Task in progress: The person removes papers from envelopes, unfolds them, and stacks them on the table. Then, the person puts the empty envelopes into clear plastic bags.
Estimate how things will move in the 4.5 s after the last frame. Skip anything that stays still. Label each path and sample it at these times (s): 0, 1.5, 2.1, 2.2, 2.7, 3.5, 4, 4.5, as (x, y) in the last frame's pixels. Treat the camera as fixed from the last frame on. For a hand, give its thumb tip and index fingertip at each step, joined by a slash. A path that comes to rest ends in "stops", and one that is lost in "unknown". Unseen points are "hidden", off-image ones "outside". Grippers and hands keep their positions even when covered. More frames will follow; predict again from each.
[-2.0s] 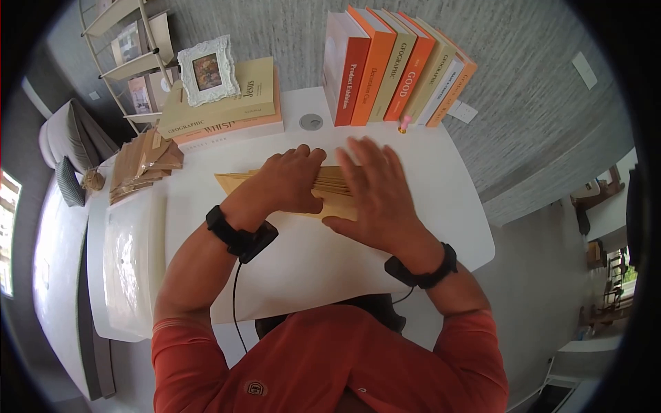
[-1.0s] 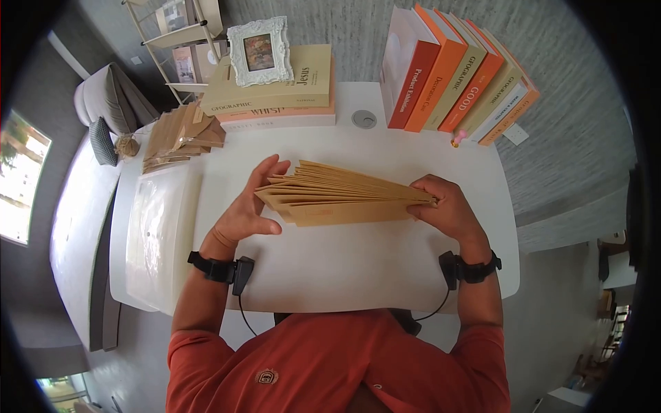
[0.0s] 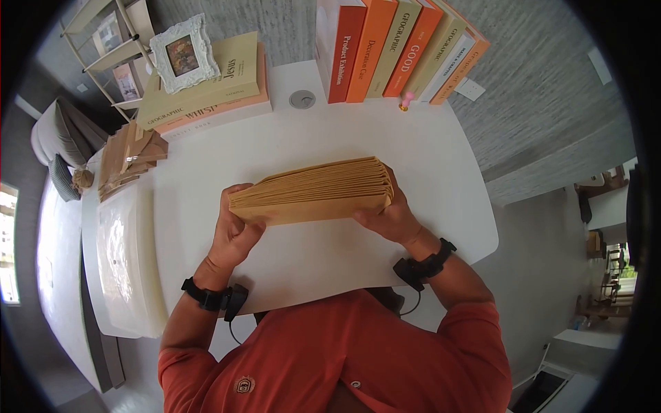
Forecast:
stack of yellow envelopes: (313, 193) (396, 228) stops
pink-handled brass stamp: (406, 101) (414, 98) (448, 138) (440, 135) (284, 156) (338, 151) (427, 173) (430, 172)
yellow paper envelope: hidden (404, 216) (328, 192) (301, 192) (294, 206) (257, 198) (344, 187) (256, 186)
left hand: (258, 219)/(252, 189) (381, 221)/(371, 209) (302, 194)/(299, 198) (274, 188)/(275, 189) (271, 198)/(274, 192) (233, 199)/(231, 188) (323, 216)/(333, 194) (332, 225)/(327, 192)
right hand: (356, 212)/(366, 162) (413, 103)/(415, 85) (450, 137)/(451, 130) (444, 135)/(446, 126) (290, 155)/(292, 150) (346, 150)/(346, 138) (429, 173)/(429, 165) (432, 172)/(429, 165)

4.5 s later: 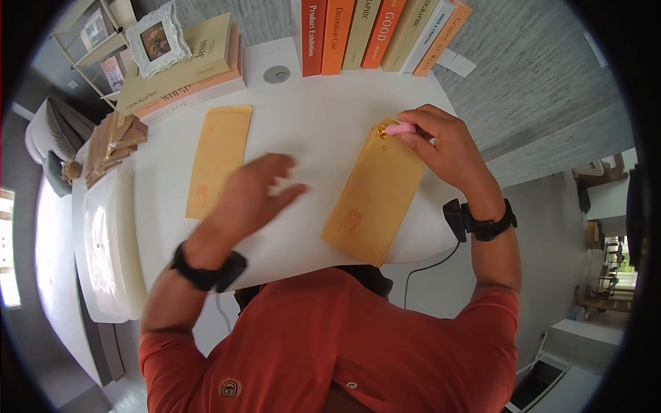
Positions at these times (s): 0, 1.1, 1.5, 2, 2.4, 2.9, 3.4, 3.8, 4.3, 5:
pink-handled brass stamp: (396, 129) (286, 133) (286, 133) (347, 118) (397, 126) (319, 124) (288, 125) (287, 109) (384, 121) (342, 123)
yellow paper envelope: hidden (304, 185) (304, 183) (214, 163) (206, 161) (206, 161) (206, 161) (206, 161) hidden hidden
yellow paper envelope: hidden hidden hidden hidden (374, 193) (298, 174) (301, 177) (274, 166) (205, 158) (205, 158)
left hand: (297, 194)/(291, 161) (270, 178)/(273, 175) (269, 183)/(272, 173) (192, 161)/(184, 150) (351, 191)/(347, 160) (269, 172)/(273, 165) (266, 172)/(272, 169) (241, 167)/(250, 156) (331, 197)/(319, 163) (266, 174)/(270, 167)
right hand: (404, 134)/(401, 128) (286, 131)/(292, 130) (284, 130)/(291, 129) (353, 120)/(352, 106) (405, 128)/(406, 115) (323, 126)/(328, 118) (285, 127)/(288, 121) (292, 108)/(288, 103) (396, 125)/(386, 111) (349, 124)/(341, 110)

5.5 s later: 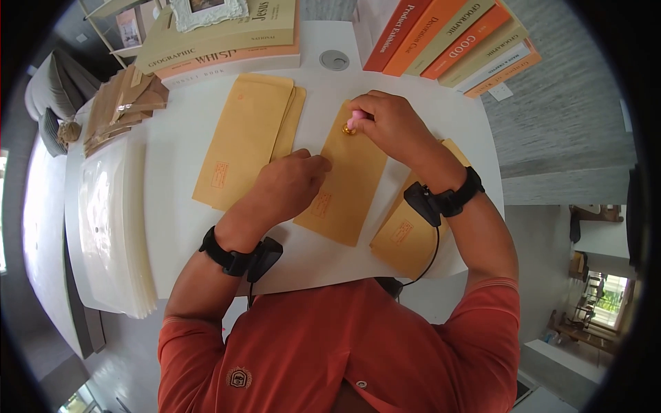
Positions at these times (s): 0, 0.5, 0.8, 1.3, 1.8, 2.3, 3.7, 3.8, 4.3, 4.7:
pink-handled brass stamp: (354, 122) (366, 119) (432, 136) (472, 176) (384, 130) (349, 126) (452, 157) (421, 144) (349, 138) (399, 112)
yellow paper envelope: (344, 178) (330, 166) (253, 149) (254, 149) (254, 149) (254, 149) hidden hidden hidden hidden
yellow paper envelope: hidden hidden hidden (414, 195) (343, 176) (346, 180) (261, 145) (261, 145) (261, 145) hidden
yellow paper envelope: hidden hidden hidden hidden hidden hidden (346, 184) (344, 185) (342, 192) (308, 165)
left hand: (318, 172)/(323, 169) (304, 171)/(310, 158) (234, 153)/(234, 139) (400, 206)/(402, 176) (321, 186)/(326, 175) (314, 185)/(323, 176) (331, 187)/(332, 175) (325, 187)/(326, 175) (320, 188)/(327, 177) (282, 176)/(291, 157)
right hand: (354, 119)/(353, 112) (371, 117)/(367, 107) (447, 141)/(439, 122) (481, 182)/(479, 165) (393, 129)/(388, 120) (348, 125)/(345, 116) (461, 161)/(456, 145) (433, 147)/(426, 132) (350, 134)/(346, 131) (410, 114)/(402, 99)

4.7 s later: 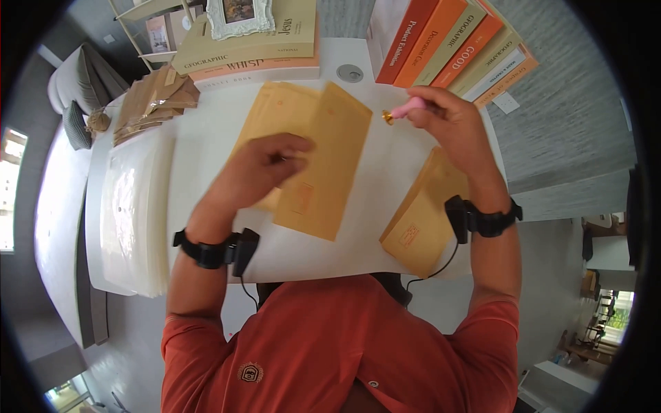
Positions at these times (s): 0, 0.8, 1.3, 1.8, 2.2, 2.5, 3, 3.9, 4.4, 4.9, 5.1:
pink-handled brass stamp: (403, 110) (481, 171) (394, 141) (372, 140) (424, 128) (468, 154) (479, 167) (369, 141) (457, 149) (483, 179) (474, 169)
yellow paper envelope: (324, 161) (286, 149) (286, 149) (286, 149) hidden hidden hidden hidden hidden hidden hidden
yellow paper envelope: hidden (418, 199) (364, 191) (365, 193) (321, 158) (284, 145) (284, 145) (284, 145) hidden hidden hidden
yellow paper envelope: hidden hidden hidden hidden hidden hidden (383, 178) (365, 194) (279, 147) stops
yellow paper envelope: hidden hidden hidden hidden hidden hidden hidden hidden hidden (412, 201) (370, 176)
left hand: (301, 164)/(310, 150) (413, 194)/(416, 167) (344, 184)/(347, 180) (340, 182)/(346, 180) (295, 163)/(300, 153) (376, 187)/(370, 165) (372, 185)/(377, 170) (339, 188)/(347, 182) (275, 149)/(278, 135) (404, 202)/(407, 179) (363, 181)/(364, 172)
right hand: (411, 112)/(405, 100) (487, 175)/(486, 158) (398, 140)/(395, 130) (373, 137)/(369, 134) (429, 131)/(427, 117) (474, 161)/(473, 144) (484, 170)/(484, 156) (371, 140)/(368, 133) (463, 153)/(462, 137) (488, 182)/(487, 168) (478, 175)/(478, 159)

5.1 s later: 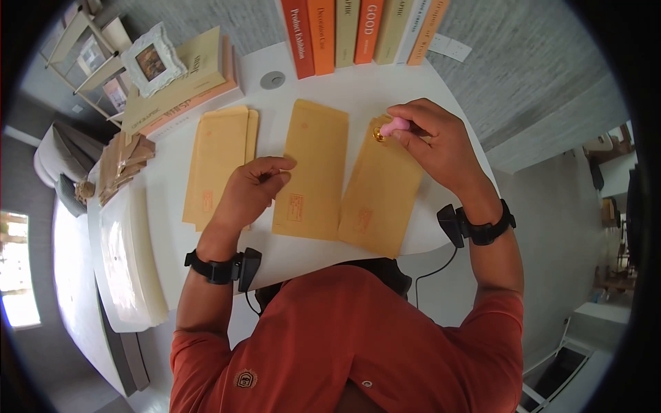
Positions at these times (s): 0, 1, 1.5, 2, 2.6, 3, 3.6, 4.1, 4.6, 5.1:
pink-handled brass stamp: (391, 128) (283, 140) (367, 124) (402, 134) (291, 142) (291, 141) (351, 128) (391, 137) (289, 137) (289, 143)
yellow paper envelope: (311, 170) (309, 190) (227, 170) (227, 170) (227, 170) (227, 170) hidden hidden hidden hidden
yellow paper envelope: hidden hidden hidden (364, 185) (308, 190) (308, 192) (231, 171) stops
yellow paper envelope: hidden hidden hidden hidden hidden hidden hidden (356, 180) (297, 192) (291, 194)
left hand: (289, 180)/(291, 170) (271, 190)/(277, 185) (225, 173)/(223, 161) (339, 186)/(340, 166) (280, 193)/(285, 188) (279, 191)/(285, 188) (251, 183)/(245, 168) (325, 189)/(329, 169) (273, 199)/(280, 190) (268, 199)/(277, 190)
right hand: (399, 132)/(393, 115) (283, 138)/(281, 135) (373, 125)/(369, 110) (409, 136)/(405, 122) (292, 139)/(288, 134) (291, 141)/(287, 133) (357, 129)/(352, 113) (400, 139)/(393, 125) (291, 133)/(287, 127) (290, 138)/(286, 132)

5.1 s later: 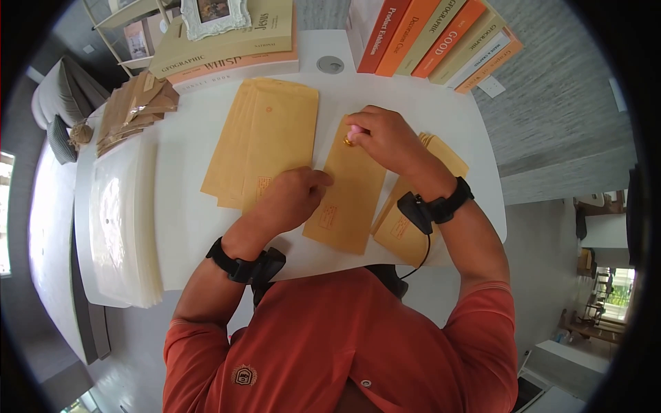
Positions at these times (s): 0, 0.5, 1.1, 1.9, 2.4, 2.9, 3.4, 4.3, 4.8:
pink-handled brass stamp: (353, 135) (418, 146) (463, 163) (364, 133) (358, 139) (436, 147) (439, 152) (350, 134) (407, 135)
yellow paper envelope: (347, 188) (277, 152) (247, 143) (247, 143) (247, 143) (247, 143) (247, 143) (247, 143) hidden
yellow paper envelope: hidden hidden (416, 203) (351, 190) (348, 190) (282, 144) (282, 144) (282, 144) hidden
yellow paper envelope: hidden hidden hidden hidden hidden hidden (402, 180) (349, 185) (282, 145)
left hand: (318, 187)/(327, 179) (296, 170)/(314, 155) (402, 207)/(404, 179) (325, 189)/(334, 181) (319, 188)/(330, 179) (369, 198)/(366, 170) (375, 182)/(380, 166) (321, 181)/(331, 176) (251, 160)/(256, 148)
right hand: (356, 131)/(352, 124) (421, 149)/(419, 134) (469, 166)/(468, 152) (367, 132)/(362, 123) (362, 134)/(357, 127) (444, 152)/(439, 136) (445, 155)/(439, 142) (352, 132)/(348, 125) (413, 136)/(409, 125)

